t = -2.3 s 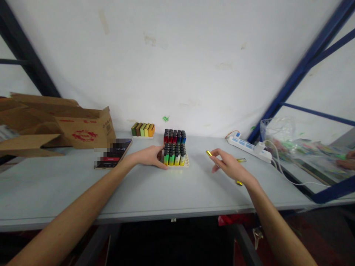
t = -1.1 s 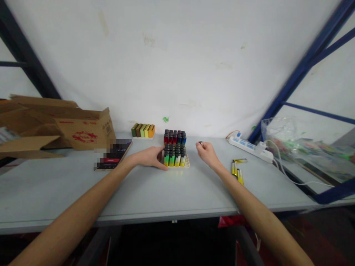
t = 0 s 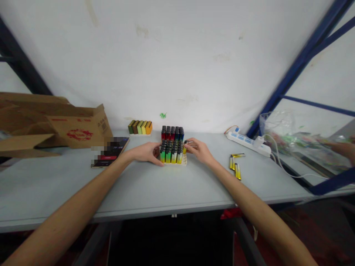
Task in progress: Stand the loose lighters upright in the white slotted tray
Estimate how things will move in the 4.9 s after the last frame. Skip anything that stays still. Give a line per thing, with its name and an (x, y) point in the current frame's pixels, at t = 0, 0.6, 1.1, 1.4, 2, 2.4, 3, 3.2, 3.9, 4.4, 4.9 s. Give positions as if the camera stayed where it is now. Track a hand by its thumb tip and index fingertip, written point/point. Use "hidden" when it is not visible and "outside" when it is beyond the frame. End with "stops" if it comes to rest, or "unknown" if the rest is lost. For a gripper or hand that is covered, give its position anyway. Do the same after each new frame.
yellow lighter: (238, 155) (235, 152) (233, 150) (221, 134) (201, 135) (198, 143) (197, 143) (192, 145) (185, 149) stops
yellow lighter: (231, 163) (231, 163) (231, 163) (231, 163) (231, 163) (231, 163) (231, 163) (231, 163) (231, 163) (231, 163) (222, 151)
right hand: (185, 146)/(185, 144) (217, 147)/(213, 144) (235, 152)/(234, 153) (223, 137)/(221, 137) (199, 134)/(196, 137) (197, 138)/(199, 148) (198, 134)/(191, 140) (193, 140)/(192, 141) (182, 150)/(187, 150) (207, 146)/(211, 148) (219, 153)/(221, 151)

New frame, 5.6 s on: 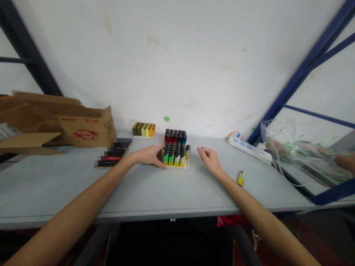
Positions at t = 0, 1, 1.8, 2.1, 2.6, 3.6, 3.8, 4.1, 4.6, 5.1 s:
yellow lighter: (202, 150) (195, 157) (187, 157) (187, 156) (187, 156) (187, 156) (187, 156) (187, 156) hidden hidden
yellow lighter: (241, 178) (241, 178) (241, 178) (241, 178) (226, 166) (209, 147) (209, 144) (196, 156) (188, 159) (188, 159)
right hand: (198, 147)/(204, 158) (193, 154)/(192, 153) (186, 156)/(190, 158) (218, 157)/(222, 159) (221, 161)/(221, 161) (204, 145)/(208, 154) (203, 144)/(203, 146) (194, 152)/(195, 152) (187, 158)/(190, 160) (186, 165)/(190, 164)

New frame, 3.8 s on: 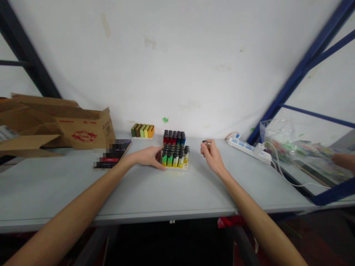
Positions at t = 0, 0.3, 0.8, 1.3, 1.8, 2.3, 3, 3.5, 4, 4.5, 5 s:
yellow lighter: (207, 145) (194, 156) (186, 160) (187, 159) hidden hidden hidden hidden hidden hidden hidden
white slotted tray of green, silver and yellow lighters: (175, 158) (175, 158) (175, 158) (175, 158) (178, 157) (204, 157) (178, 154) (171, 148) (173, 148) (176, 152) (177, 153)
left hand: (166, 169)/(166, 156) (165, 169)/(167, 156) (165, 169)/(167, 157) (165, 169)/(168, 156) (170, 170)/(168, 161) (196, 163)/(191, 160) (173, 164)/(168, 156) (167, 157)/(162, 142) (162, 126)/(171, 131) (166, 133)/(173, 136) (166, 134)/(171, 138)
right hand: (202, 145)/(202, 147) (193, 153)/(194, 153) (186, 159)/(189, 161) (185, 166)/(189, 164) (176, 163)/(172, 144) (200, 146)/(195, 145) (173, 154)/(169, 142) (165, 148)/(173, 130) (190, 130)/(177, 131) (190, 133)/(180, 137) (190, 132)/(181, 136)

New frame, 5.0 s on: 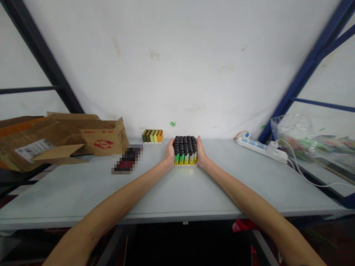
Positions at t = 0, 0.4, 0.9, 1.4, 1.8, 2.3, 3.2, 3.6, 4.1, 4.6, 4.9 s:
white slotted tray of green, silver and yellow lighters: (186, 155) (185, 155) (186, 154) (186, 154) (186, 154) (186, 154) (186, 154) (186, 154) (183, 154) (178, 151) (179, 152)
left hand: (174, 138)/(179, 140) (174, 137)/(179, 140) (167, 136)/(170, 137) (165, 139)/(161, 142) (165, 140)/(162, 143) (166, 141)/(162, 144) (167, 140)/(163, 145) (175, 138)/(176, 135) (182, 155)/(183, 137) (174, 152)/(176, 141) (175, 158)/(176, 141)
right hand: (198, 134)/(189, 138) (197, 134)/(188, 139) (206, 134)/(197, 137) (202, 137)/(204, 144) (201, 138)/(204, 145) (200, 138)/(203, 146) (199, 139)/(203, 146) (191, 143)/(189, 132) (182, 147)/(183, 140) (188, 140)/(186, 137) (189, 141)/(185, 137)

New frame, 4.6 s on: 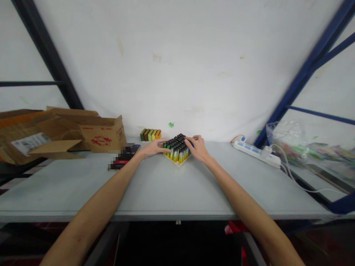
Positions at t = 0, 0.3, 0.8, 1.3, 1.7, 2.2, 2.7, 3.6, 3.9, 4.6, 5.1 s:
white slotted tray for red, pink and blue lighters: (183, 141) (183, 143) (191, 146) (190, 147) (189, 147) (193, 148) (214, 152) (219, 159) stops
bunch of red, pink and blue lighters: (182, 139) (183, 141) (191, 144) (190, 144) (188, 144) (191, 146) (215, 151) (225, 158) (225, 158) (224, 158) (226, 163)
left hand: (171, 152)/(174, 142) (171, 158)/(173, 142) (168, 158)/(169, 146) (167, 158)/(169, 144) (166, 157)/(168, 142) (166, 157)/(169, 143) (167, 156)/(169, 139) (225, 172)/(220, 145) (226, 170)/(217, 143) stops
right hand: (185, 141)/(183, 138) (186, 142)/(182, 138) (195, 143)/(191, 138) (189, 148)/(189, 137) (181, 144)/(182, 134) (181, 144)/(187, 139) (204, 142)/(208, 144) (217, 143)/(214, 150) (216, 144)/(214, 150) (216, 145)/(213, 145) (215, 144)/(213, 151)

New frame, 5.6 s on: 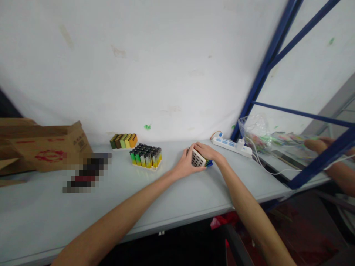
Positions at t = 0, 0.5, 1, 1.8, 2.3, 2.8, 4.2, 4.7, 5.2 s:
bunch of red, pink and blue lighters: (207, 161) (205, 156) (205, 154) (206, 155) (206, 157) (205, 158) (205, 158) (206, 159) (214, 156)
right hand: (193, 146)/(193, 150) (197, 145)/(197, 150) (199, 144)/(199, 149) (202, 144)/(201, 149) (205, 147)/(205, 151) (202, 147)/(202, 149) (198, 149)/(193, 147) (198, 146)/(194, 147) (191, 154)/(185, 151)

